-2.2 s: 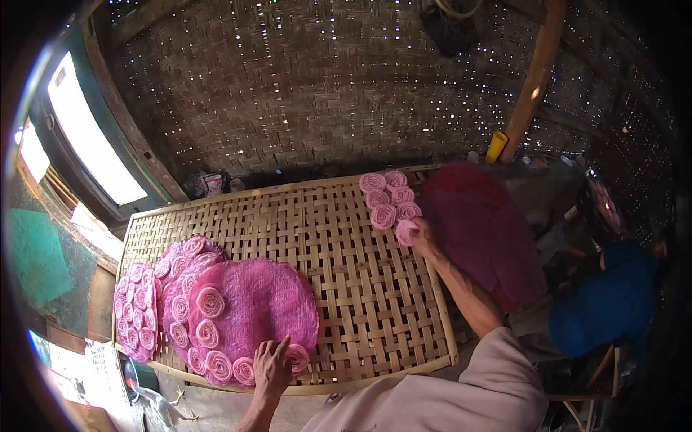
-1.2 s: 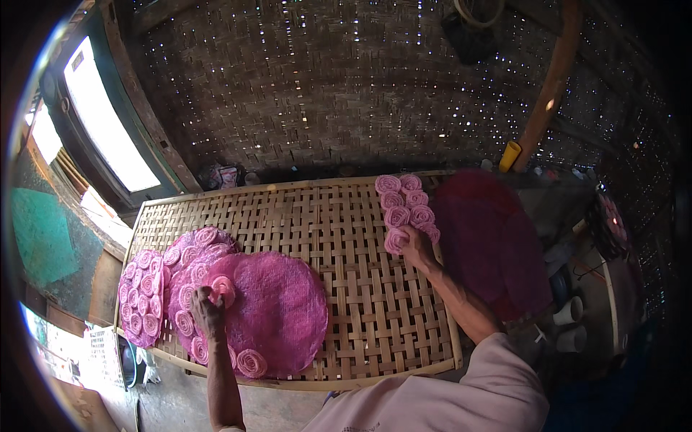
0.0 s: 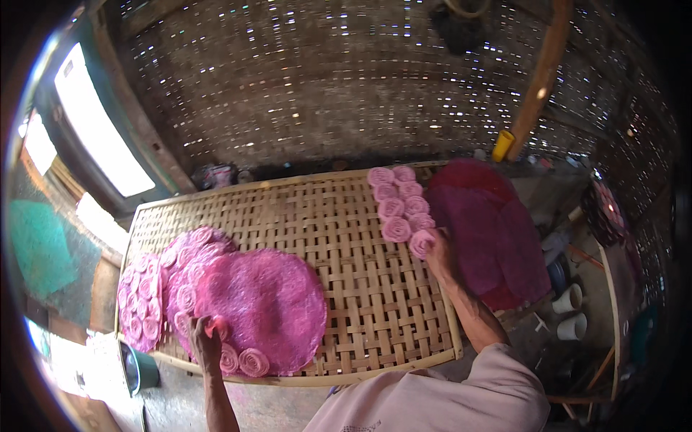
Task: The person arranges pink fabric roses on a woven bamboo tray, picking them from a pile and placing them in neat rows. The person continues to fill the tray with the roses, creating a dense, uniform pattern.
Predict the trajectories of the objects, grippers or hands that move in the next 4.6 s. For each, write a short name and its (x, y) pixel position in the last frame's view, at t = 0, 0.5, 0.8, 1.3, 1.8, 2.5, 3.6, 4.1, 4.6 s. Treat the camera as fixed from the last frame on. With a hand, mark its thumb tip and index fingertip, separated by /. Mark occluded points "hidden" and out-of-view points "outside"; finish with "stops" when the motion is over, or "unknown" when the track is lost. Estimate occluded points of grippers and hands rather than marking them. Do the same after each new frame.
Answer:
pink rose: (216, 327) (291, 329) (376, 270) (403, 252) stops
pink rose: (226, 359) (226, 359) (226, 359) (227, 357) (366, 310) (429, 264) hidden (434, 266) (434, 266)
pink rose: (253, 362) (253, 362) (253, 362) (253, 362) (256, 365) (261, 368) (413, 273) stops
left hand: (213, 328)/(209, 317) (279, 336)/(273, 315) (224, 354)/(217, 331) (219, 360)/(212, 340) (280, 348)/(267, 320) (254, 368)/(246, 345) (286, 348)/(274, 327) (265, 361)/(253, 349) (261, 360)/(251, 348)
right hand: (429, 243)/(432, 229) (311, 330)/(303, 317) (376, 274)/(375, 265) (407, 254)/(414, 239) (366, 307)/(361, 302) (434, 261)/(437, 253) (414, 269)/(419, 259) (319, 291)/(327, 288) (309, 274)/(317, 272)

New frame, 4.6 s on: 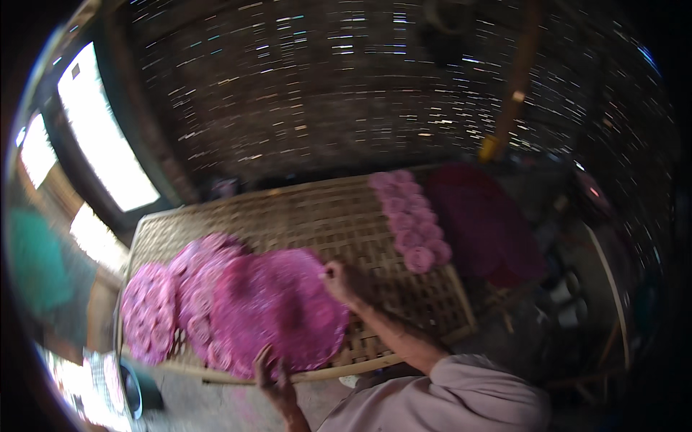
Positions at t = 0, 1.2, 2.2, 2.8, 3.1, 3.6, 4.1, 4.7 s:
pink rose: hidden (309, 279) (440, 271) (444, 270) (444, 270) (444, 270) (444, 270) hidden
pink rose: hidden (312, 320) (316, 324) (403, 301) (417, 284) (425, 279) stops
pink rose: hidden (275, 293) (275, 293) (275, 293) (276, 290) (337, 295) (409, 306) (448, 295)
pink rose: hidden (265, 269) (265, 269) (265, 269) (265, 269) (265, 269) (280, 271) (296, 274)
pink rose: hidden (289, 264) (289, 264) (289, 264) (289, 264) (289, 264) (289, 264) (301, 272)
round magenta mesh mat: (281, 310) (496, 237) stops
left hand: (282, 361)/(270, 350) (307, 282)/(302, 279) (312, 321)/(309, 304) (265, 303)/(250, 296) (267, 295)/(261, 291) (327, 297)/(321, 289) (274, 272)/(267, 256) (282, 272)/(286, 253)
right hand: (321, 273)/(327, 272) (470, 260)/(477, 249) (443, 271)/(451, 253) (404, 301)/(403, 292) (420, 284)/(418, 270) (373, 312)/(374, 287) (410, 305)/(409, 299) (453, 295)/(458, 283)

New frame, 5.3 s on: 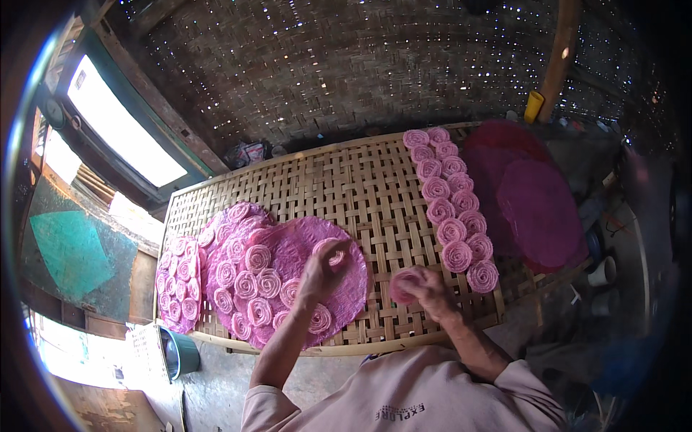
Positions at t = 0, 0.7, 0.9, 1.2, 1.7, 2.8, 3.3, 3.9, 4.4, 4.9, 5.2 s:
pink rose: (405, 286) (485, 303) (488, 299) (489, 300) (489, 300) (489, 300) (489, 300) (489, 300) hidden hidden hidden
pink rose: (333, 254) (338, 260) (375, 283) (428, 304) (456, 280) stops
pink rose: (317, 319) (317, 319) (317, 319) (317, 319) (317, 319) (397, 316) (463, 307) stops
pink rose: (292, 293) (292, 293) (292, 293) (292, 293) (292, 293) (292, 293) (312, 315) (390, 293) (387, 150) (391, 144) (391, 144)
left hand: (355, 267)/(349, 243) (330, 263)/(330, 240) (368, 287)/(363, 260) (385, 307)/(381, 278) (311, 326)/(320, 306) (305, 305)/(301, 283) (300, 313)/(302, 291) (294, 292)/(282, 285) (270, 291)/(260, 294) (274, 290)/(269, 289) (270, 298)/(268, 295)
right hand: (399, 285)/(398, 274) (484, 303)/(490, 293) (471, 301)/(485, 282) (426, 303)/(430, 291) (458, 277)/(464, 267) (401, 318)/(401, 310) (467, 305)/(478, 291) (394, 286)/(389, 279) (387, 150)/(385, 144) (308, 243)/(299, 230) (266, 271)/(251, 268)

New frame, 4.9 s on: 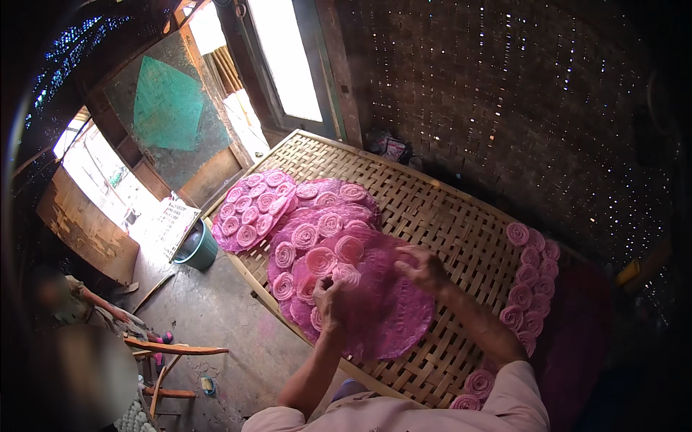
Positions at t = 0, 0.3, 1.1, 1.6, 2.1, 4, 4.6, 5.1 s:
pink rose: (346, 276) (337, 279) (502, 251) (513, 250) stops
pink rose: (349, 248) (345, 255) (335, 272) (337, 275) (333, 282) (509, 267) stops
pink rose: hidden hidden (326, 259) (326, 259) hidden (407, 307) (499, 283) (504, 285)
left hand: (341, 279)/(337, 274) (332, 282)/(331, 277) (323, 262)/(328, 266) (330, 269)/(331, 276) (334, 279)/(333, 283) (399, 298)/(399, 280) (331, 326)/(343, 311) (329, 334)/(336, 322)
right hand: (399, 264)/(400, 248) (346, 258)/(335, 246) (504, 248)/(506, 243) (426, 247)/(431, 236) (337, 279)/(319, 275) (426, 300)/(427, 293) (500, 285)/(507, 280) (382, 335)/(392, 315)

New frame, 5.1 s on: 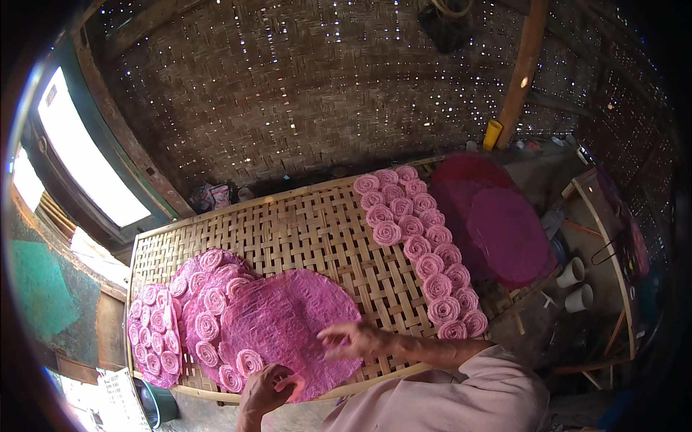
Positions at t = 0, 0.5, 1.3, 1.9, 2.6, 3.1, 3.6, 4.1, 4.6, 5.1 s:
pink rose: (290, 386) (384, 262) (397, 248) stops
pink rose: (250, 363) (250, 363) (323, 340) (403, 266) stops
pink rose: hidden hidden hidden hidden hidden (242, 290) (247, 288) (322, 317) (409, 288) (414, 289)
pink rose: hidden hidden hidden hidden hidden (268, 305) (268, 305) (268, 305) (277, 301) (319, 324)
round magenta mesh mat: (292, 333) (292, 333) (292, 333) (298, 334) (299, 334) (495, 206) (518, 226) (515, 237) stops
left hand: (295, 385)/(289, 372) (248, 371)/(240, 353) (266, 359)/(246, 339) (235, 347)/(221, 326) (233, 341)/(221, 325) (232, 316)/(219, 302) (245, 292)/(238, 286) (309, 318)/(306, 300) (271, 303)/(267, 292) (317, 319)/(311, 303)
right hand: (329, 352)/(321, 331) (385, 261)/(386, 254) (333, 341)/(330, 331) (408, 265)/(416, 249) (351, 301)/(355, 293) (540, 245)/(534, 240) (548, 260)/(558, 269) (332, 328)/(332, 305) (413, 290)/(420, 279) (347, 336)/(350, 313)

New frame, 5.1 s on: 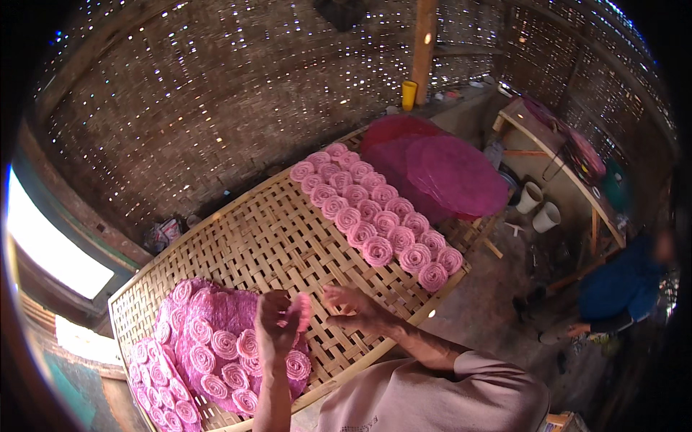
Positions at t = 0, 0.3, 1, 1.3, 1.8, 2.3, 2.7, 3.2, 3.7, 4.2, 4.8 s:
pink rose: (301, 311) (374, 293) (386, 266) (391, 268) (391, 268) (391, 268) (391, 268) hidden hidden hidden hidden
pink rose: (280, 335) (279, 335) (276, 334) (307, 331) (370, 318) (409, 290) (409, 291) hidden hidden hidden hidden
pink rose: (296, 365) (296, 365) (296, 365) (296, 365) (296, 365) (296, 365) (303, 367) (307, 270) (283, 177) (273, 177) hidden
pink rose: hidden hidden hidden hidden hidden (226, 345) (226, 345) (226, 345) (231, 337) (255, 309) (275, 297)
left hand: (298, 309)/(286, 295) (312, 324)/(295, 302) (268, 331)/(256, 313) (308, 321)/(294, 303) (306, 363)/(285, 342) (297, 374)/(288, 352) (309, 372)/(297, 346) (229, 357)/(211, 355) (228, 344)/(217, 342) (249, 310)/(242, 308) (298, 305)/(282, 297)
right hand: (333, 315)/(326, 293) (373, 293)/(372, 283) (379, 275)/(382, 256) (350, 331)/(346, 306) (368, 323)/(361, 319) (411, 292)/(413, 276) (378, 322)/(380, 302) (314, 271)/(312, 270) (288, 179)/(287, 171) (255, 285)/(250, 289) (273, 291)/(264, 291)

